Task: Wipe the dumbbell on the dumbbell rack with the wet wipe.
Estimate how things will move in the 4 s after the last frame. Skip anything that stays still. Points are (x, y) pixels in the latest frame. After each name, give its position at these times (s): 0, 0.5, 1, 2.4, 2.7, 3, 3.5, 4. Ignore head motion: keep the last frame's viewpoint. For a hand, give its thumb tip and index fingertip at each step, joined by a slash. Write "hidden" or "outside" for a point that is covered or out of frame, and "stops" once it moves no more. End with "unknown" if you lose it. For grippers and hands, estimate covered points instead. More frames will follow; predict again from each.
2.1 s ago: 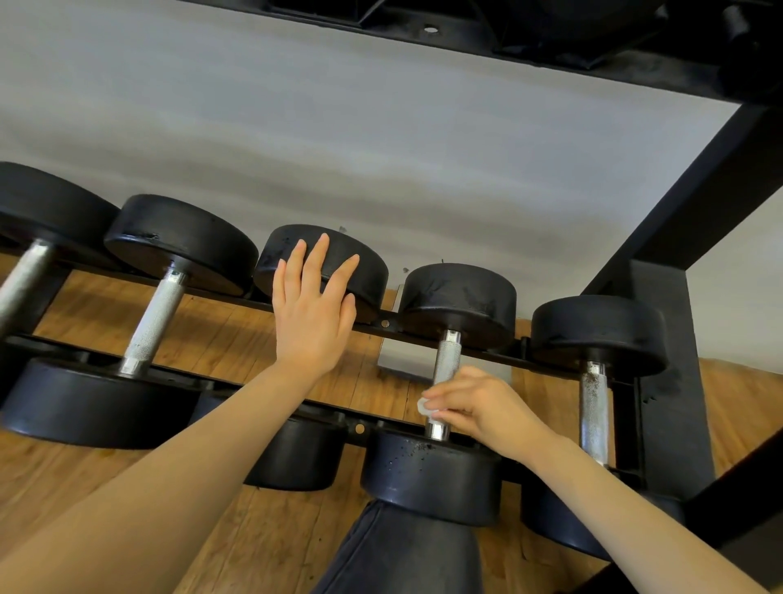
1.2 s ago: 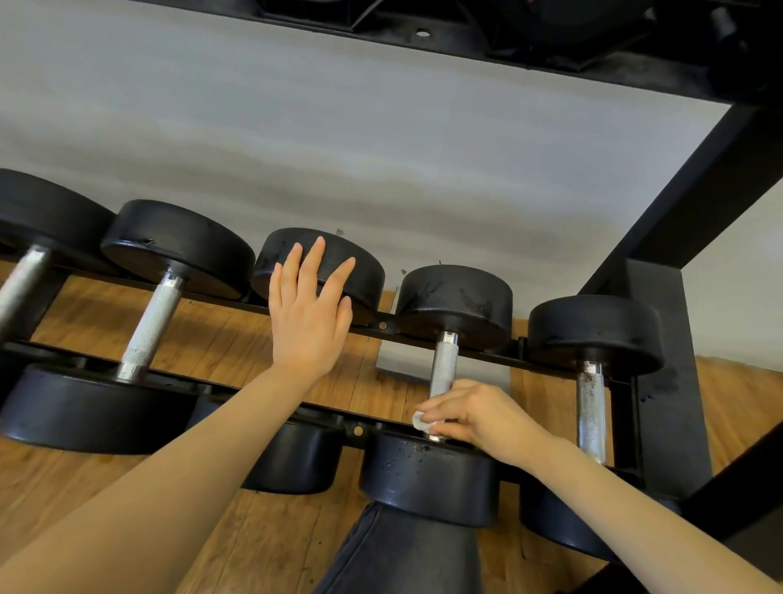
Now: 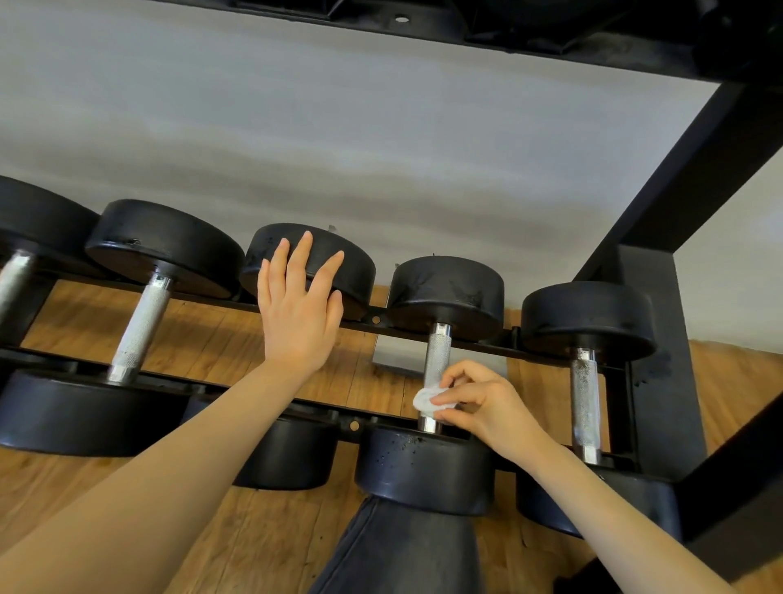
small white wet wipe: (429, 399) (430, 407) (430, 418) (298, 319) (300, 307) (298, 316) stops
left hand: (327, 285)/(330, 252) (328, 284)/(330, 250) (331, 285)/(332, 252) (268, 364)/(264, 330) (265, 375)/(270, 355) (249, 398)/(260, 375) (244, 421)/(251, 384) (259, 420)/(260, 394)
right hand: (437, 415)/(428, 403) (442, 418)/(432, 409) (440, 423)/(433, 416) (306, 325)/(302, 321) (306, 316)/(307, 311) (306, 327)/(304, 319) stops

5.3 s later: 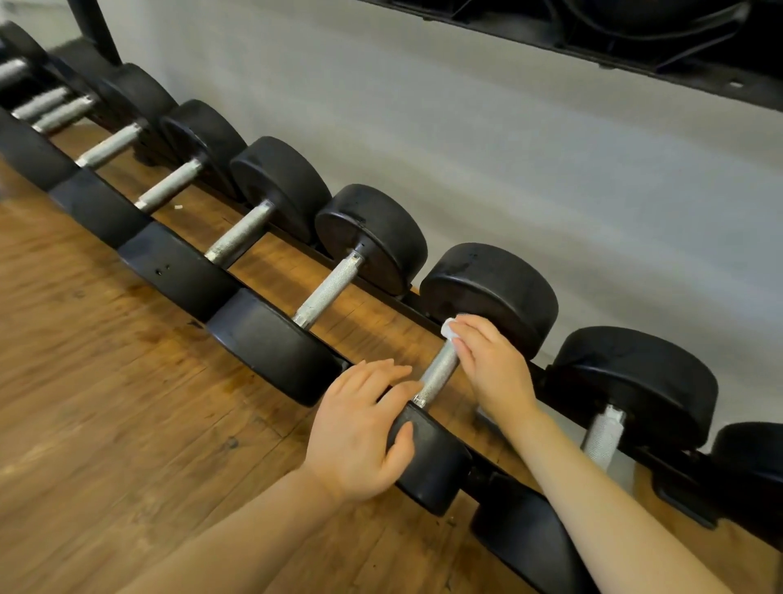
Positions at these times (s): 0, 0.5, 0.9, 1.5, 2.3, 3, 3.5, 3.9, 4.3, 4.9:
small white wet wipe: (449, 329) (439, 342) (442, 342) (426, 360) (440, 348) (450, 343) (456, 347) (448, 354) (444, 363) (443, 362)
left hand: (407, 421)/(419, 388) (408, 422)/(419, 392) (408, 421)/(418, 393) (407, 418)/(414, 377) (395, 425)/(398, 378) stops
right hand: (457, 341)/(452, 323) (448, 349)/(441, 335) (453, 357)/(445, 339) (437, 369)/(427, 354) (447, 362)/(438, 345) (456, 361)/(450, 341) (440, 359)/(452, 336) (452, 374)/(446, 346) (448, 373)/(442, 357) (443, 372)/(438, 358)

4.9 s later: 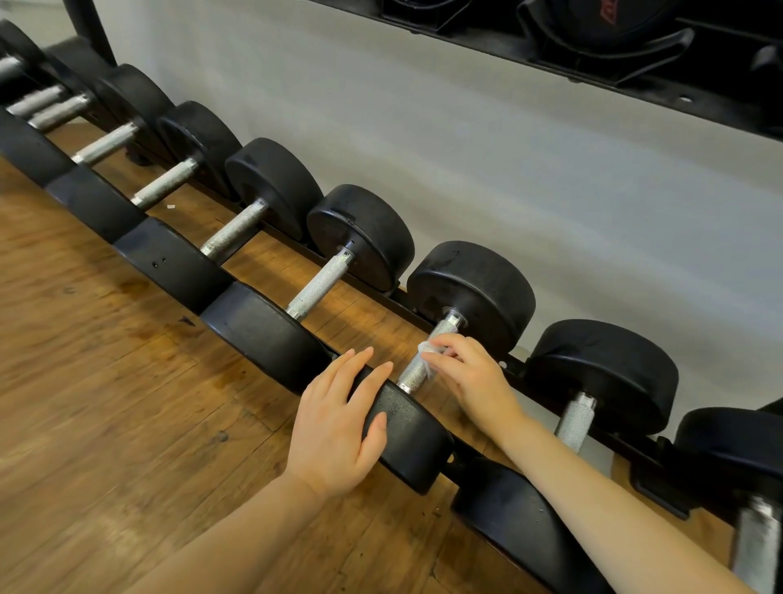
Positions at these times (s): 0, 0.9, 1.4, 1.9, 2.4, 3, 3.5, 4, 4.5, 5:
small white wet wipe: (427, 352) (431, 363) (429, 367) (417, 375) (415, 366) (408, 369) (412, 364) (403, 374) (401, 378) (407, 374)
left hand: (379, 409)/(385, 367) (380, 410)/(386, 368) (376, 412)/(385, 366) (376, 409)/(383, 367) (381, 408)/(386, 366) (277, 323)/(266, 283) stops
right hand: (427, 360)/(422, 348) (433, 360)/(434, 354) (433, 370)/(425, 356) (424, 375)/(415, 371) (414, 366)/(418, 370) (411, 379)/(408, 374) (413, 373)/(408, 365) (411, 392)/(398, 375) (423, 403)/(401, 374) (418, 386)/(398, 370)

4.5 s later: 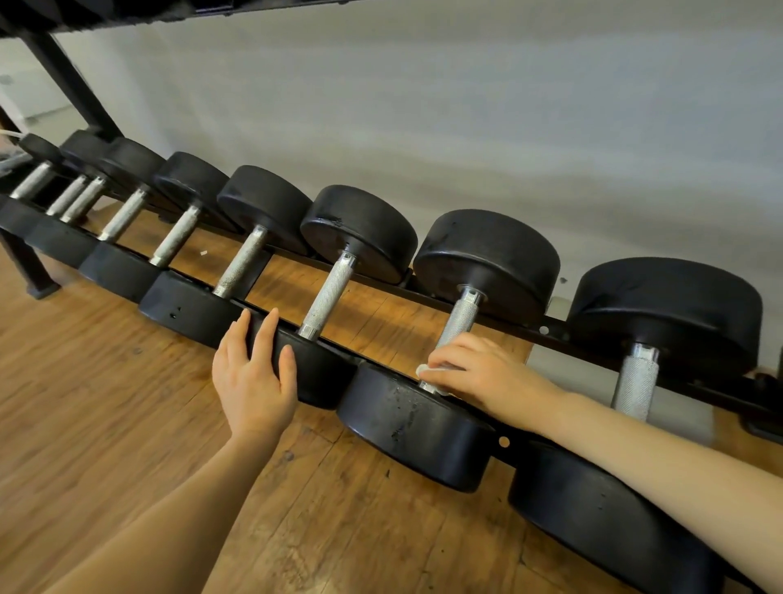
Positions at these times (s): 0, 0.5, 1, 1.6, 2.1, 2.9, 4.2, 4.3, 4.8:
small white wet wipe: (426, 371) (429, 367) (423, 370) (430, 365) (428, 377) (426, 372) (328, 268) (333, 272) (332, 282)
left hand: (282, 344)/(268, 313) (282, 344)/(266, 313) (281, 343)/(267, 313) (281, 344)/(266, 313) (282, 343)/(267, 313) (281, 343)/(267, 314) (220, 270)/(213, 248) (223, 275)/(218, 254) (217, 278)/(218, 269)
right hand: (456, 393)/(422, 367) (441, 377)/(421, 364) (443, 383)/(416, 367) (447, 382)/(424, 365) (435, 391)/(422, 378) (452, 382)/(422, 365) (339, 288)/(328, 262) (350, 302)/(336, 269) (344, 302)/(330, 275)

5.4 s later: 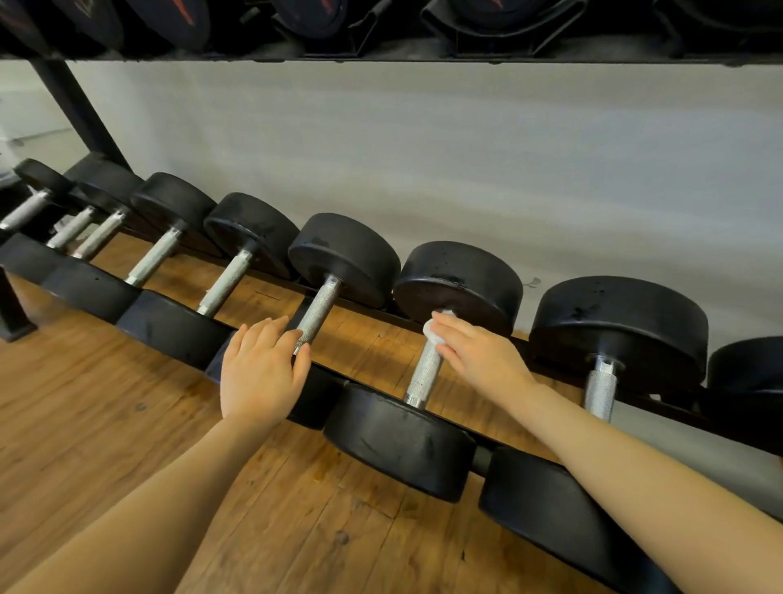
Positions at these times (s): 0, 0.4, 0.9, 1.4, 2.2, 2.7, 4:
small white wet wipe: (433, 331) (428, 341) (433, 332) (442, 328) (441, 320) (442, 334) (449, 338)
left hand: (302, 345)/(296, 335) (298, 360)/(290, 338) stops
right hand: (437, 348)/(431, 319) (443, 369)/(429, 330) (448, 362)/(434, 323) (450, 344)/(445, 317) (439, 343)/(439, 324) (449, 337)/(442, 332) (450, 343)/(445, 322)

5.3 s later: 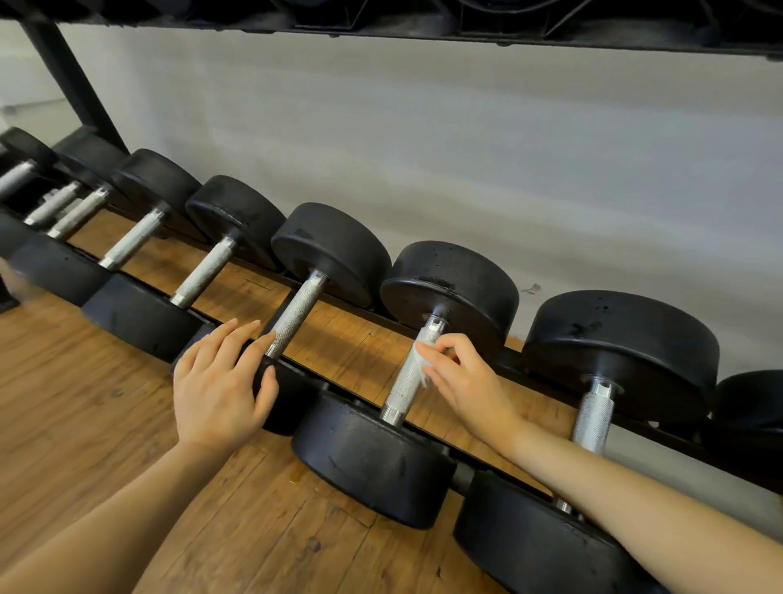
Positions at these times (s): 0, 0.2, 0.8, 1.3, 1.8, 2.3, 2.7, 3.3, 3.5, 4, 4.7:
small white wet wipe: (422, 364) (424, 357) (414, 381) (419, 371) (399, 380) (400, 376) (396, 386) (390, 402) (387, 409) stops
right hand: (425, 350)/(428, 354) (427, 347)/(429, 351) (413, 367)/(418, 382) (415, 358)/(422, 369) (404, 384)/(393, 368) (406, 389)/(393, 372) (403, 403)/(385, 385) (406, 414)/(378, 394) (406, 422)/(375, 397) (407, 421)/(375, 399) (421, 420)/(378, 393)

